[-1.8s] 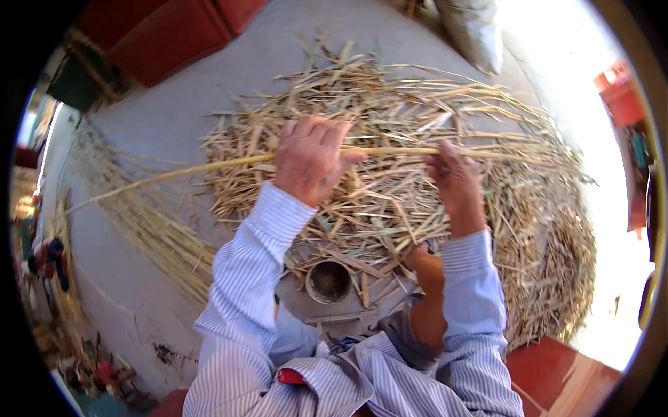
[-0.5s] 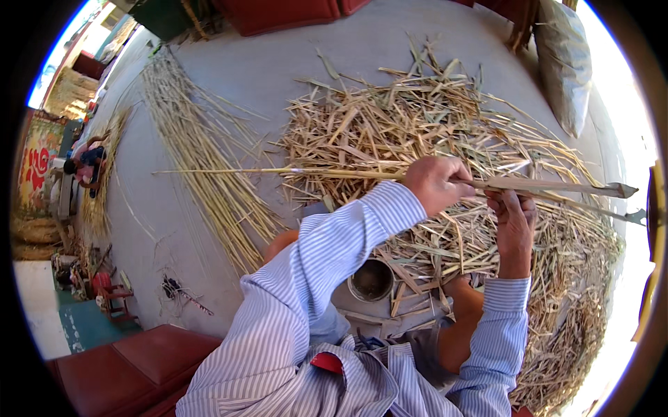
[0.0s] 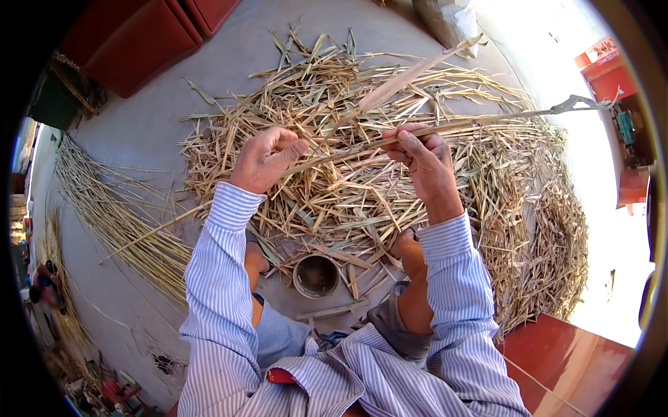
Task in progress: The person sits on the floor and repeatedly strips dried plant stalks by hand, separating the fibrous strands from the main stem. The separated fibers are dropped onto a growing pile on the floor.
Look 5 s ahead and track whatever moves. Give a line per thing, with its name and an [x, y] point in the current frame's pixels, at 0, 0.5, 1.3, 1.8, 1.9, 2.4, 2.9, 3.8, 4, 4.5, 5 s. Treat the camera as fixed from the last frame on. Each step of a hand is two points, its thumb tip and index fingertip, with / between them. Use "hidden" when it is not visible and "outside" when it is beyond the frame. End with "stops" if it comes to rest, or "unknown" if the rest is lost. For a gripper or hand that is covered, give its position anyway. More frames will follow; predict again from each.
long dried reed stalk: [350, 153] [366, 145] [354, 144] [352, 147] [352, 147] [353, 145] [352, 147] [343, 149] [345, 150] [351, 146] [346, 145]
left hand: [307, 147]/[297, 144] [312, 163]/[307, 157] [291, 158]/[274, 136] [252, 117]/[248, 120] [246, 117]/[235, 115] [295, 163]/[285, 159] [323, 163]/[310, 155] [328, 161]/[319, 154] [309, 151]/[301, 147] [244, 133]/[225, 127] [301, 152]/[296, 149]
right hand: [406, 132]/[400, 129] [425, 130]/[418, 127] [431, 123]/[424, 124] [437, 124]/[429, 128] [438, 124]/[431, 128] [439, 119]/[429, 126] [379, 132]/[371, 135] [366, 140]/[362, 138] [363, 149]/[359, 144] [403, 134]/[399, 128] [405, 133]/[403, 126]

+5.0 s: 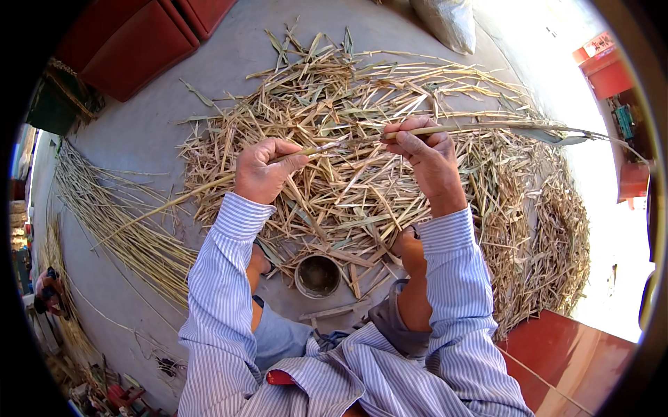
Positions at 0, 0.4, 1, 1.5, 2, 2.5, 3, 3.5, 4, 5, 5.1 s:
long dried reed stalk: [344, 144] [345, 146] [347, 145] [352, 139] [337, 136] [312, 156] [343, 150] [356, 154] [355, 146] stops
left hand: [299, 153]/[294, 149] [277, 146]/[256, 132] [279, 138]/[261, 128] [305, 163]/[294, 155] [300, 157]/[288, 150] [354, 141]/[342, 139] [294, 139]/[275, 126] [281, 134]/[276, 137] [306, 166]/[295, 152] [323, 156]/[311, 147] [339, 156]/[329, 145]
right hand: [403, 131]/[401, 124] [415, 120]/[411, 123] [416, 118]/[411, 127] [403, 119]/[397, 125] [412, 116]/[404, 118] [400, 132]/[386, 129] [417, 129]/[405, 126] [428, 128]/[418, 126] [435, 121]/[425, 126] [406, 123]/[396, 130] [399, 124]/[391, 132]

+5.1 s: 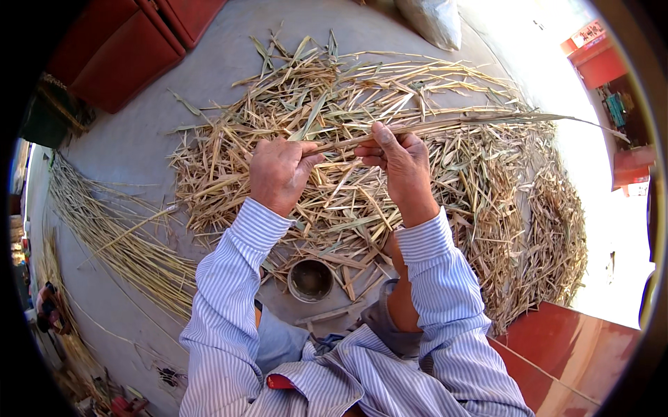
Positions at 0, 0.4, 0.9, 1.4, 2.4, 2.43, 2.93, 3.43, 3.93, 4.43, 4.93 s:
long dried reed stalk: [336, 145] [331, 151] [337, 145] [324, 149] [326, 160] [327, 158] [333, 153] [333, 149] [329, 140] [327, 144] [335, 149]
left hand: [322, 160]/[311, 150] [265, 130]/[258, 129] [294, 171]/[282, 166] [305, 161]/[289, 159] [264, 136]/[247, 134] [268, 139]/[251, 135] [300, 171]/[295, 162] [221, 129]/[213, 130] [288, 154]/[276, 143] [294, 162]/[279, 156] [322, 162]/[311, 158]
right hand: [380, 124]/[373, 133] [377, 126]/[371, 134] [406, 116]/[399, 118] [361, 133]/[355, 134] [384, 138]/[377, 137] [386, 136]/[378, 135] [396, 136]/[388, 132] [399, 128]/[392, 126] [402, 118]/[395, 123] [395, 118]/[388, 123] [387, 125]/[377, 129]

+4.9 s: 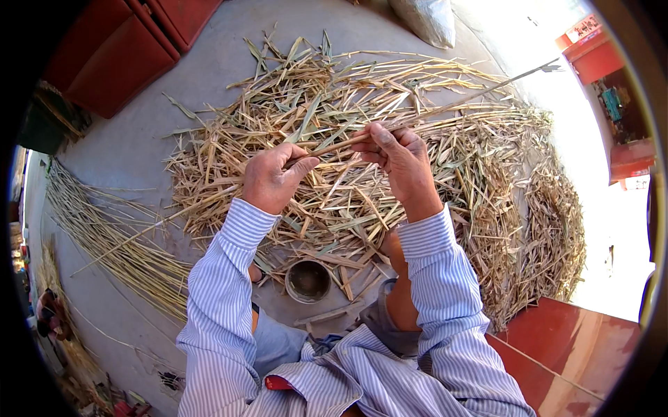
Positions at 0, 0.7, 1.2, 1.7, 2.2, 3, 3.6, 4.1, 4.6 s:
long dried reed stalk: [329, 149] [334, 162] [330, 152] [333, 160] [333, 148] [321, 148] [339, 148] [330, 148] [329, 155]
left hand: [316, 163]/[305, 159] [275, 134]/[269, 139] [330, 160]/[321, 155] [318, 168]/[312, 165] [318, 161]/[307, 153] [290, 168]/[282, 161] [180, 130]/[178, 138] [294, 170]/[283, 159] [255, 139]/[250, 140]
right hand: [380, 124]/[370, 129] [381, 132]/[371, 131] [372, 128]/[360, 127] [362, 142]/[352, 133] [380, 125]/[369, 128] [392, 121]/[382, 122] [415, 116]/[407, 124] [430, 108]/[424, 123] [414, 111]/[406, 128]

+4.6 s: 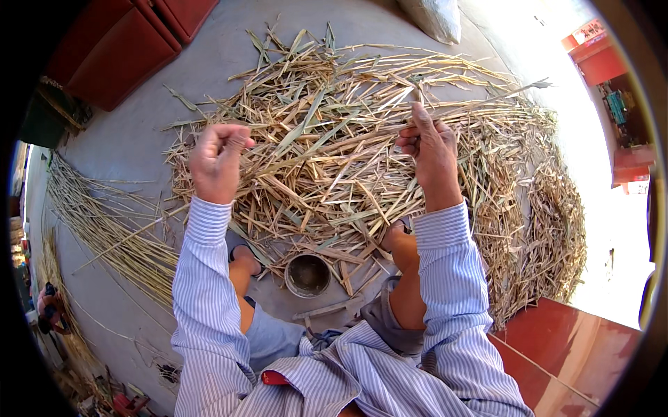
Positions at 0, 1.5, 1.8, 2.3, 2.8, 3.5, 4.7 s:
long dried reed stalk: [329, 148] [315, 151] [321, 149] [330, 137] [330, 139] [322, 130] [318, 148]
left hand: [252, 132]/[247, 133] [260, 134]/[259, 141] [298, 145]/[283, 137] [311, 150]/[299, 145] [271, 124]/[259, 125] [282, 149]/[268, 146] [300, 160]/[291, 157]
right hand: [417, 105]/[408, 123] [388, 120]/[374, 114] [365, 129]/[353, 129] [390, 118]/[377, 116] [392, 120]/[379, 122] [406, 111]/[395, 114] [375, 115]/[367, 125]

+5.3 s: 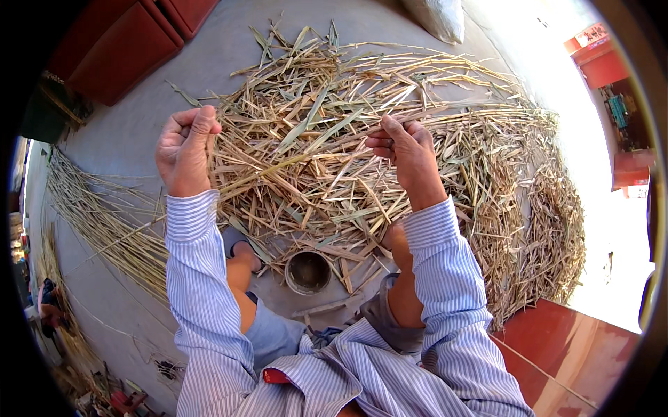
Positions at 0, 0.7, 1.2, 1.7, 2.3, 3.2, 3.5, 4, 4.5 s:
long dried reed stalk: [308, 155] [308, 134] [318, 138] [326, 141] [295, 138] [287, 144] [264, 147] [291, 155] [320, 141]
left hand: [201, 109]/[198, 115] [273, 152]/[261, 148] [310, 141]/[306, 133] [318, 145]/[310, 141] [199, 90]/[188, 94] [261, 163]/[242, 158] [233, 167]/[217, 165] [340, 141]/[330, 132] [343, 137]/[332, 132]
right hand: [386, 115]/[382, 124] [391, 107]/[385, 116] [365, 116]/[354, 126] [355, 117]/[348, 126] [380, 115]/[370, 123] [408, 101]/[395, 101] [407, 93]/[400, 98] [400, 98]/[389, 103] [401, 107]/[387, 111]

